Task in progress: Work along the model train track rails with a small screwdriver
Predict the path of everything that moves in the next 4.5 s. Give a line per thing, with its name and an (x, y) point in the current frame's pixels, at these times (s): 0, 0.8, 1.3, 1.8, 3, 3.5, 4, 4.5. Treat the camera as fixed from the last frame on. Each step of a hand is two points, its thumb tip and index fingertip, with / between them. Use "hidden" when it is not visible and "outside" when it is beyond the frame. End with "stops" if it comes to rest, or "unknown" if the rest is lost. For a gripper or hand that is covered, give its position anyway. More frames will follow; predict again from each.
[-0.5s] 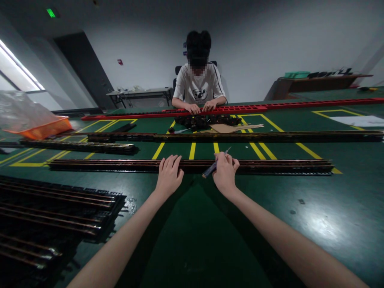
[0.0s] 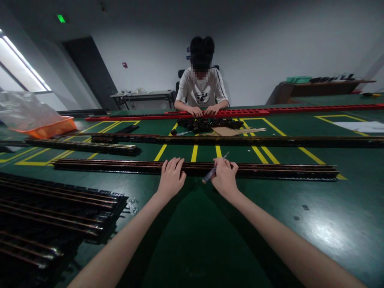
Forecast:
long black model train track with copper rails: (193, 169) (203, 170) (213, 171) (214, 171) (223, 171) (223, 172) (231, 171) (231, 171)

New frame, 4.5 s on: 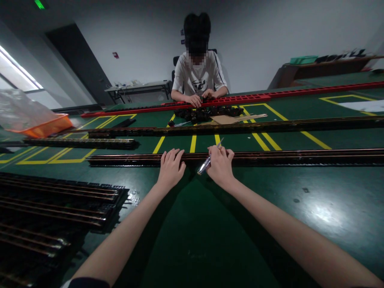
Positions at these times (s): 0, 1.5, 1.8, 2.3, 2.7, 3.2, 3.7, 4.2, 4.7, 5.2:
long black model train track with copper rails: (231, 159) (242, 159) (239, 159) (235, 160) (243, 159) (247, 158) stops
small screwdriver with translucent purple handle: (207, 162) (209, 164) (206, 164) (204, 165) (215, 162) (211, 166) (211, 164) stops
left hand: (182, 161)/(184, 151) (183, 161)/(184, 152) (183, 162)/(183, 151) (182, 162)/(177, 151) stops
right hand: (212, 162)/(208, 155) (214, 164)/(210, 156) (212, 163)/(209, 157) (208, 161)/(206, 153) (220, 161)/(217, 154) (209, 161)/(210, 157) (203, 160)/(211, 156) stops

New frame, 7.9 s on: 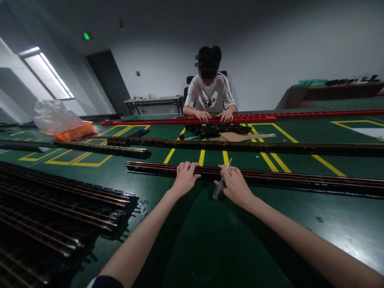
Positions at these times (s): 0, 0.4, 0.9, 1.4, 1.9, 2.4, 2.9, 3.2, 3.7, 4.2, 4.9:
long black model train track with copper rails: (259, 178) (257, 177) (254, 177) (249, 174) (247, 170) (256, 176) (259, 177) stops
small screwdriver with translucent purple handle: (221, 184) (219, 182) (221, 181) (221, 183) (222, 183) (220, 182) (218, 178) stops
left hand: (198, 174)/(198, 166) (202, 174)/(202, 164) (203, 174)/(201, 165) (202, 176)/(198, 163) (197, 177)/(190, 164) (196, 175)/(190, 164) (196, 175)/(189, 164) (195, 174)/(189, 164) (196, 174)/(190, 164) (171, 175)/(166, 166) (165, 173)/(166, 168)
right hand: (216, 180)/(218, 175) (217, 174)/(217, 172) (217, 174)/(217, 170) (219, 178)/(219, 179) (216, 180)/(219, 181) (216, 177)/(217, 176) (213, 176)/(217, 171) (214, 176)/(217, 172) (213, 174)/(217, 172) (210, 174)/(217, 171) (208, 174)/(219, 171)

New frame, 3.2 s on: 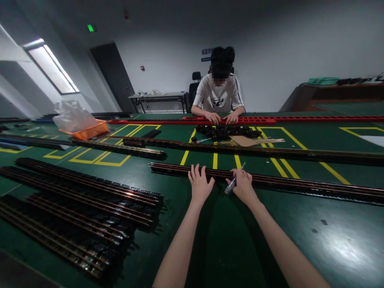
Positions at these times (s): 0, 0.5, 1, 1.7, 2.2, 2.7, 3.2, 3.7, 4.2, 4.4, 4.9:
long black model train track with copper rails: (272, 182) (272, 182) (275, 183) (274, 183) (282, 183) (283, 186) stops
left hand: (211, 177)/(204, 167) (211, 177)/(205, 167) (189, 177)/(184, 169) (184, 176)/(184, 170) (183, 175)/(182, 170) (180, 175)/(172, 167) (171, 175)/(163, 167) (171, 174)/(166, 167) stops
right hand: (228, 179)/(231, 176) (227, 178)/(231, 176) (225, 178)/(231, 175) (223, 178)/(233, 175) (231, 178)/(235, 173) (233, 180)/(238, 175) (240, 183)/(239, 176) (231, 182)/(232, 177) stops

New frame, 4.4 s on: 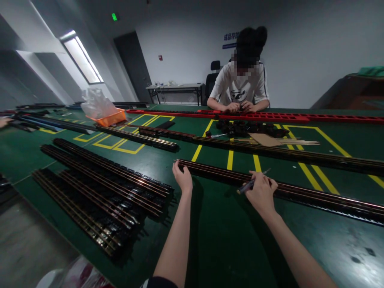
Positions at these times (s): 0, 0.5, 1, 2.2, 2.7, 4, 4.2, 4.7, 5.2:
right hand: (246, 183)/(249, 178) (246, 184)/(249, 178) (246, 183)/(249, 177) (247, 184)/(249, 179) (247, 184)/(249, 179) (247, 185)/(249, 180) (247, 185)/(249, 180) (248, 186)/(246, 179) (252, 188)/(254, 183)

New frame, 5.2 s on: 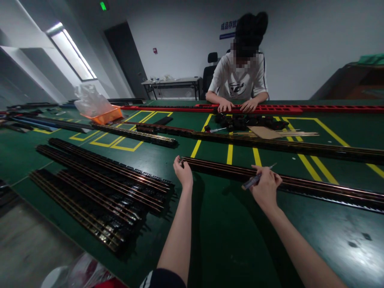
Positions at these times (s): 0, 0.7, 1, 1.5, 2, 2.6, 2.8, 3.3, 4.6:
long black model train track with copper rails: (320, 190) (306, 188) (298, 186) (287, 181) stops
small screwdriver with translucent purple handle: (256, 178) (239, 159) (223, 145) (201, 151) (203, 151) (205, 151) (205, 151) (209, 149) (216, 149)
right hand: (252, 180)/(254, 175) (227, 152)/(222, 155) (208, 146)/(209, 147) (195, 150)/(194, 154) (197, 150)/(195, 154) (199, 150)/(197, 154) (199, 150)/(197, 154) (201, 149)/(200, 153) (209, 150)/(207, 152)

